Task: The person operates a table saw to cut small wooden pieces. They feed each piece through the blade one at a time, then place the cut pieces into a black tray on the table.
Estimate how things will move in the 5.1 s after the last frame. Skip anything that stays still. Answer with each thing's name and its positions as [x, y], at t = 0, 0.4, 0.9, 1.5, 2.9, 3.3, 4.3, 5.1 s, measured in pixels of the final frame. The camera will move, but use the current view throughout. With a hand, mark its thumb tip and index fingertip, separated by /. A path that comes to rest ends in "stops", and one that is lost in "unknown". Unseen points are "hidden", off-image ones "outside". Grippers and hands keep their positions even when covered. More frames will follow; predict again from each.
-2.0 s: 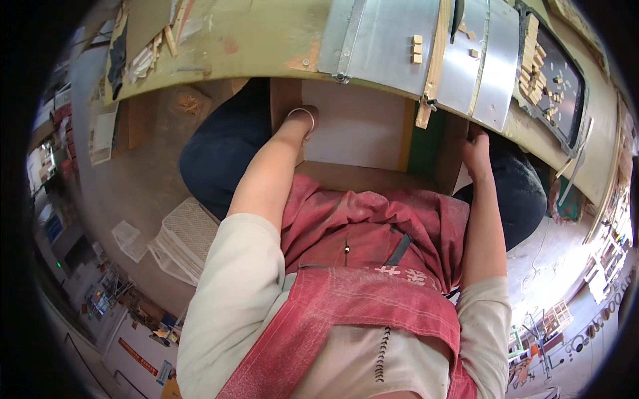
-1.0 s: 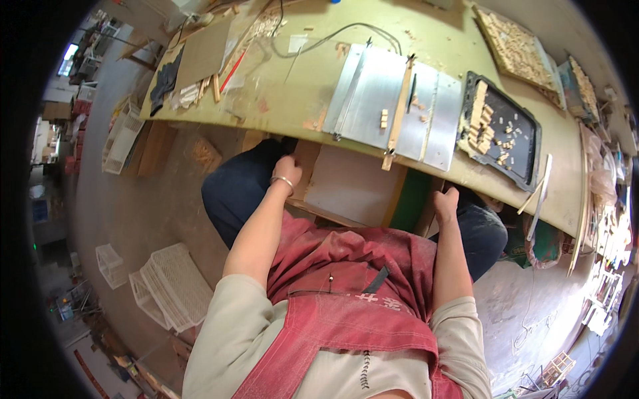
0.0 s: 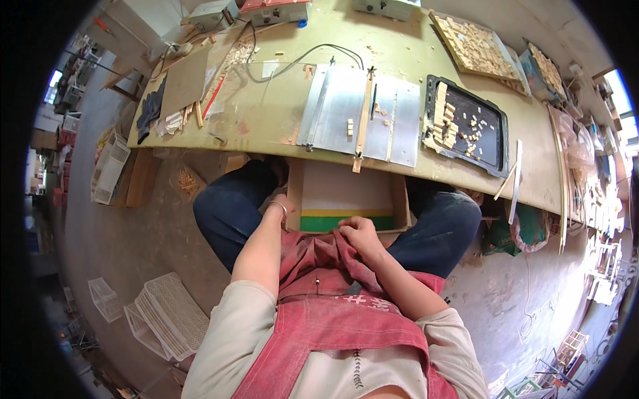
bunch of small wooden blocks: hidden hidden hidden hidden [465, 148] [465, 148] [435, 141] [365, 133]
left hand: [295, 210]/[289, 204] [297, 196]/[294, 191] [342, 141]/[336, 144] [331, 164]/[321, 164] [320, 230]/[317, 221] [319, 231]/[318, 223] [330, 230]/[330, 219] [348, 144]/[356, 121]
right hand: [339, 227]/[338, 225] [394, 192]/[388, 185] [447, 199]/[442, 189] [465, 210]/[462, 200] [463, 154]/[470, 151] [462, 154]/[468, 152] [431, 151]/[437, 139] [369, 153]/[374, 141]

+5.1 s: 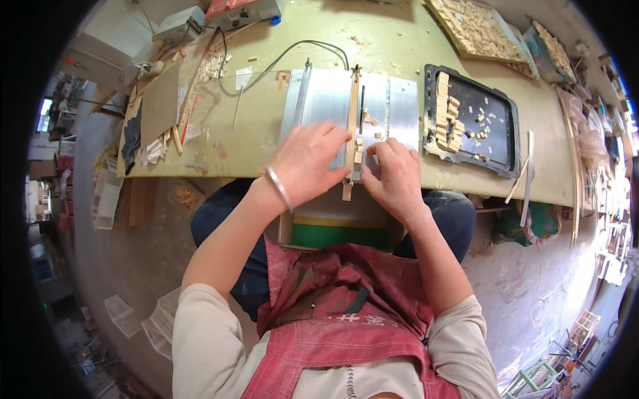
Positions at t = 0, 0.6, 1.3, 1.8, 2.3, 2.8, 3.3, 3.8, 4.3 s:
left hand: [340, 166]/[347, 138] [349, 159]/[353, 141] [352, 159]/[355, 141] [350, 160]/[355, 140] [351, 157]/[356, 136] [314, 191]/[297, 171] [315, 189]/[296, 171] [306, 188]/[295, 176] [343, 151]/[343, 134]
right hand: [366, 170]/[371, 156] [364, 165]/[364, 152] [364, 167]/[358, 151] [362, 166]/[363, 161] [363, 163]/[359, 152] [361, 159]/[359, 150] [363, 160]/[361, 153] [361, 160]/[359, 153] [360, 153]/[358, 147]

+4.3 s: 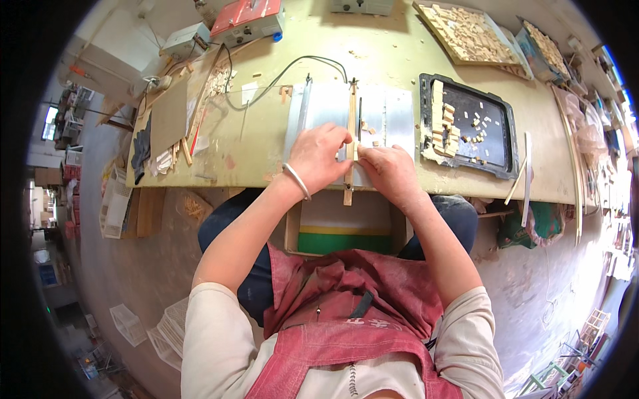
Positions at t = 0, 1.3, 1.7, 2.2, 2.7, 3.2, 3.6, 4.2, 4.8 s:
bunch of small wooden blocks: [356, 151] [356, 143] [357, 136] [356, 130] [357, 132] [334, 144] hidden hidden hidden
left hand: [346, 159]/[345, 143] [350, 153]/[350, 137] [349, 146]/[349, 129] [352, 142]/[349, 123] [349, 141]/[350, 123] [327, 156]/[326, 133] [330, 165]/[331, 154] [319, 226]/[328, 210] [314, 239]/[322, 220]
right hand: [362, 161]/[360, 155] [370, 166]/[365, 161] [401, 163]/[402, 158] [425, 160]/[425, 155] [423, 161]/[425, 156] [424, 158]/[426, 153] [433, 159]/[434, 155] [487, 166]/[490, 161] [475, 144]/[479, 141]

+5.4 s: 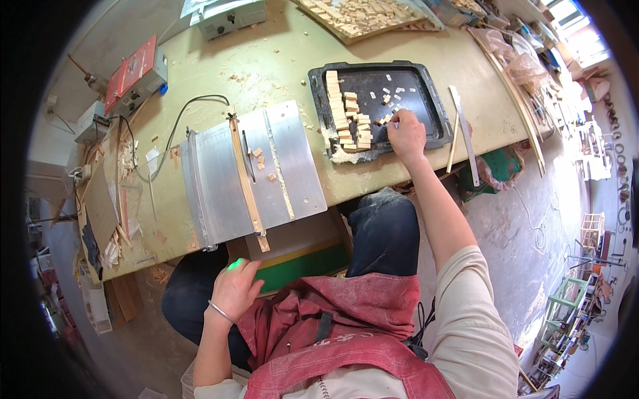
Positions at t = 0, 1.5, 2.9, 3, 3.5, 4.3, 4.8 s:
bunch of small wooden blocks: [386, 120] [387, 123] [384, 125] [384, 125] [386, 124] [271, 208] [262, 210]
left hand: [259, 284]/[258, 263] [260, 284]/[258, 262] [262, 285]/[260, 264] [262, 285]/[260, 265] [262, 285]/[261, 264] [249, 267]/[245, 261] [232, 264]/[230, 257]
right hand: [390, 124]/[393, 120] [388, 131]/[392, 119] [386, 121]/[384, 117] [386, 121]/[384, 117] [388, 130]/[386, 120] [284, 208]/[280, 193] [407, 141]/[408, 138]

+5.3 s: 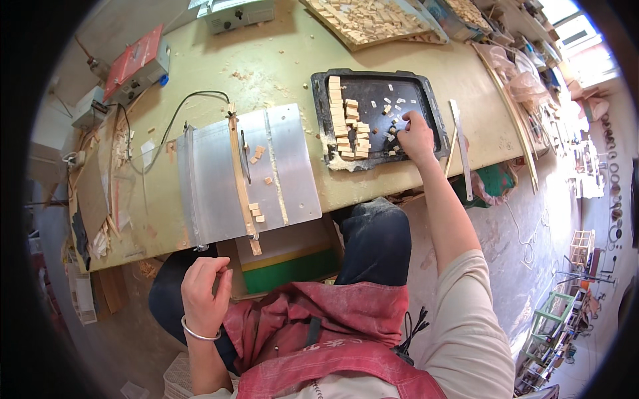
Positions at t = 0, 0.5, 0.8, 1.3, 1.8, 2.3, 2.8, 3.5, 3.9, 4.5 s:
single small wooden block: [396, 120] [395, 124] [393, 127] [352, 157] [256, 196] [250, 195] stops
left hand: [227, 272]/[226, 262] [231, 271]/[230, 258] [230, 270]/[229, 257] [231, 256]/[228, 244] [262, 228]/[244, 202] [263, 219]/[246, 198] [262, 219]/[246, 203] [260, 219]/[245, 193] [261, 218]/[246, 190] [261, 220]/[250, 193]
right hand: [400, 130]/[402, 122] [399, 124]/[398, 123] [395, 131]/[398, 122] [357, 163]/[356, 151] [269, 195]/[265, 183] [270, 196]/[267, 189] [275, 213]/[275, 209] [271, 207]/[266, 201] [270, 207]/[266, 201] [274, 221]/[269, 216]

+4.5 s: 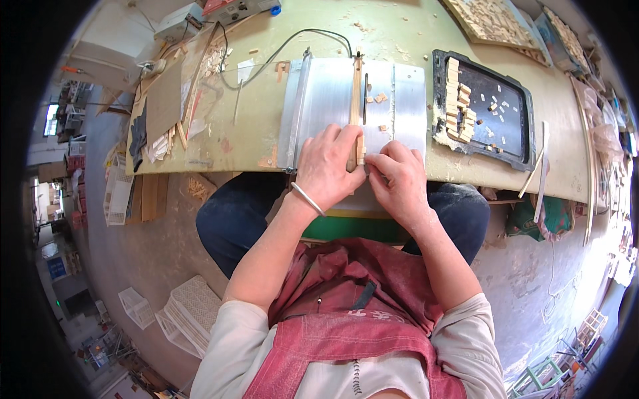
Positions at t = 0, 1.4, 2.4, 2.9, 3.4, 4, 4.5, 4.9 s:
right hand: [372, 169]/[369, 163] [376, 164]/[371, 150] [369, 164]/[366, 139] [374, 154]/[372, 145] [372, 153]/[370, 147] [378, 152]/[376, 146] [374, 168]/[376, 164] [371, 167]/[376, 159]

